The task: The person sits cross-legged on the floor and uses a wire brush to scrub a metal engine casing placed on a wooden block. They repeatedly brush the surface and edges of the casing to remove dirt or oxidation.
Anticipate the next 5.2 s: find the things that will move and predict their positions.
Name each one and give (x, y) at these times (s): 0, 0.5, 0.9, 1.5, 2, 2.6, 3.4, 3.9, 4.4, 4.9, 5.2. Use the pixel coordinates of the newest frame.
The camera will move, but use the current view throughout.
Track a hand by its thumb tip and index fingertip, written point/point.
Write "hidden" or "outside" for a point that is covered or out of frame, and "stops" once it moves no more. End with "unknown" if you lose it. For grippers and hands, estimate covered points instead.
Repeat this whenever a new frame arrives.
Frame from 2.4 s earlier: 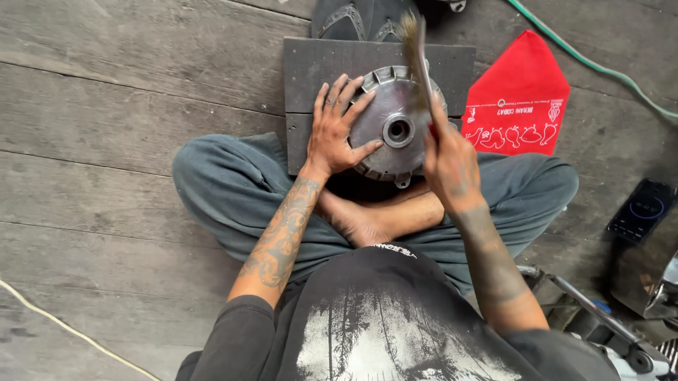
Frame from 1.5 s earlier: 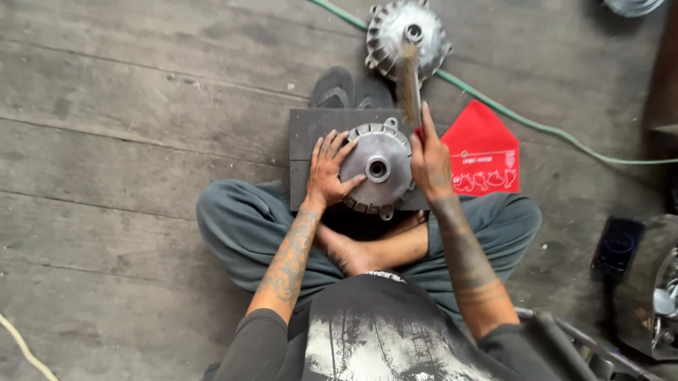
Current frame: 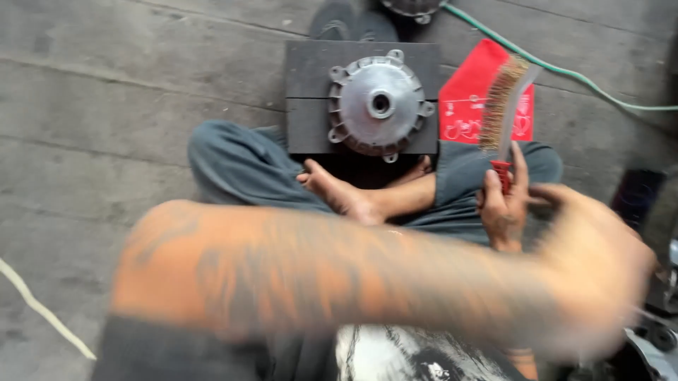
wire brush with red handle: (505, 122) (437, 122) (401, 86) (395, 65) (403, 121) (403, 115) (402, 116) (402, 141) (386, 62) (397, 115) (381, 51)
left hand: (533, 240)/(509, 241) (381, 116)/(368, 69) (378, 117)/(366, 69) (376, 113)/(364, 70) (373, 110)/(357, 65) (369, 108)/(356, 63) (365, 106)/(357, 70) (352, 101)/(353, 72) (351, 101)/(353, 72) (349, 105)/(350, 72) (344, 92)/(345, 71)
right hand: (483, 169)/(503, 138) (440, 166)/(448, 131) (415, 129)/(415, 98) (404, 113)/(404, 80) (418, 160)/(416, 131) (409, 157)/(411, 127) (407, 157)/(411, 126) (408, 179)/(409, 146) (399, 108)/(401, 74) (401, 160)/(409, 127) (391, 99)/(395, 67)

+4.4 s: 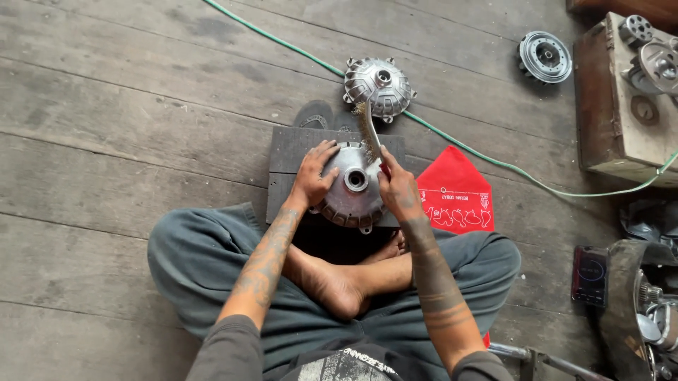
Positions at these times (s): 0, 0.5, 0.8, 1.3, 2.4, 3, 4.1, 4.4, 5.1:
wire brush with red handle: (370, 138) (380, 182) (365, 130) (383, 201) (361, 132) (365, 184) (367, 143) (373, 216) (375, 212)
left hand: (338, 170)/(340, 146) (336, 172)/(337, 146) (332, 162)/(332, 146) (331, 157)/(332, 147) (332, 155)/(332, 146) (333, 154)/(331, 143) (325, 157)/(325, 143) (332, 157)/(327, 144) (331, 159)/(325, 145)
right hand: (381, 176)/(382, 149) (385, 222)/(391, 192) (374, 168)/(377, 143) (385, 237)/(395, 209) (365, 173)/(370, 141) (358, 220)/(377, 187) (364, 185)/(380, 150) (365, 254)/(385, 218) (364, 247)/(385, 213)

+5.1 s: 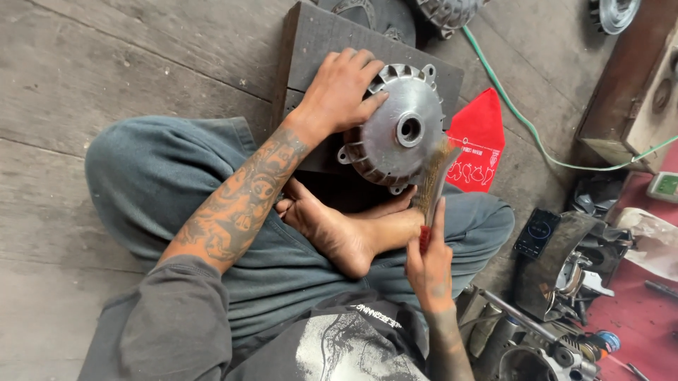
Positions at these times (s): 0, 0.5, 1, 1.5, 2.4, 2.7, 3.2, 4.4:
wire brush with red handle: (435, 190) (467, 104) (442, 140) (420, 185) (429, 166) (453, 80) (408, 168) (403, 129)
left hand: (388, 95)/(381, 66) (387, 96)/(385, 64) (385, 97)/(385, 67) (384, 99)/(379, 68) (383, 105)/(379, 70) (384, 104)/(381, 67) (381, 93)/(383, 64) (343, 52)/(347, 26)
right hand: (416, 232)/(446, 193) (445, 171)/(475, 118) (419, 195)/(453, 149) (399, 234)/(432, 192) (399, 213)/(436, 170) (422, 146)/(461, 94) (394, 217)/(418, 179) (425, 178)/(428, 146)

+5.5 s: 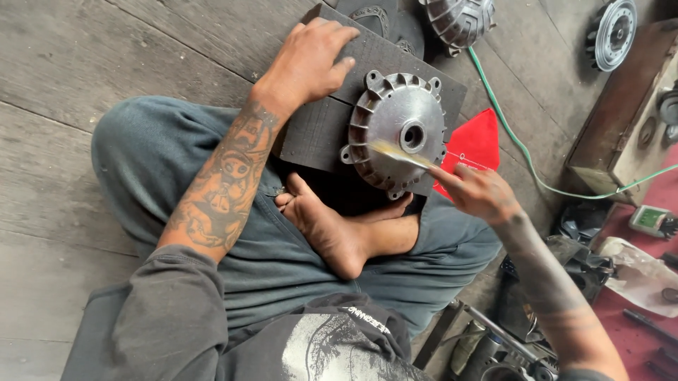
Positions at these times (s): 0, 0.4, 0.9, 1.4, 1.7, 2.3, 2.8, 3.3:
wire brush with red handle: (411, 160) (421, 163) (380, 140) (454, 173) (404, 141) (394, 155) (390, 162) (405, 91)
left hand: (353, 60)/(356, 32) (351, 54)/(356, 27) (352, 56)/(357, 29) (351, 62)/(355, 34) (350, 61)/(354, 34) (353, 71)/(354, 44) stops
right hand: (449, 183)/(430, 169) (460, 187)/(446, 171) (424, 175)/(411, 159) (482, 200)/(470, 182) (414, 192)/(422, 161) (379, 205)/(407, 162) (376, 220)/(400, 178) (443, 142)/(429, 102)

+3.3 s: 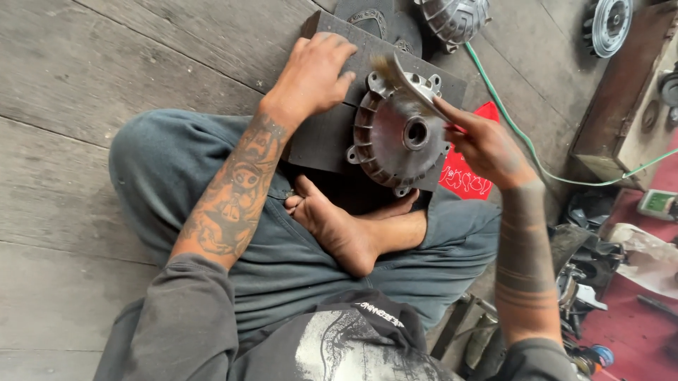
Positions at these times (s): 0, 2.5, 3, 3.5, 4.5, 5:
wire brush with red handle: (411, 89) hidden hidden (407, 154) (426, 112) (404, 163)
left hand: (357, 75)/(355, 48) (338, 55)/(326, 39) (336, 56)/(323, 41) (333, 62)/(317, 51) (327, 64)/(310, 36) (331, 67)/(308, 38)

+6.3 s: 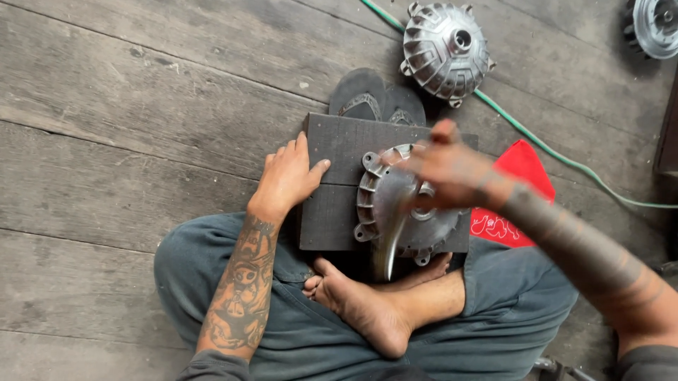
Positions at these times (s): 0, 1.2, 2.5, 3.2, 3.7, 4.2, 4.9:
wire brush with red handle: (392, 228) (394, 240) (398, 191) (437, 158) (451, 171) (458, 184) (455, 210)
left hand: (326, 162)/(300, 135) (329, 164)/(299, 135) (336, 169)/(304, 146) (326, 162)/(301, 128) (343, 153)/(320, 101) (376, 180)/(379, 147) (375, 179)/(378, 149)
right hand: (401, 197)/(396, 155) (404, 208)/(391, 166) (423, 173)/(441, 133) (460, 188)/(473, 176) (452, 210)/(460, 221) (452, 232)/(451, 244) (454, 241)/(456, 252)

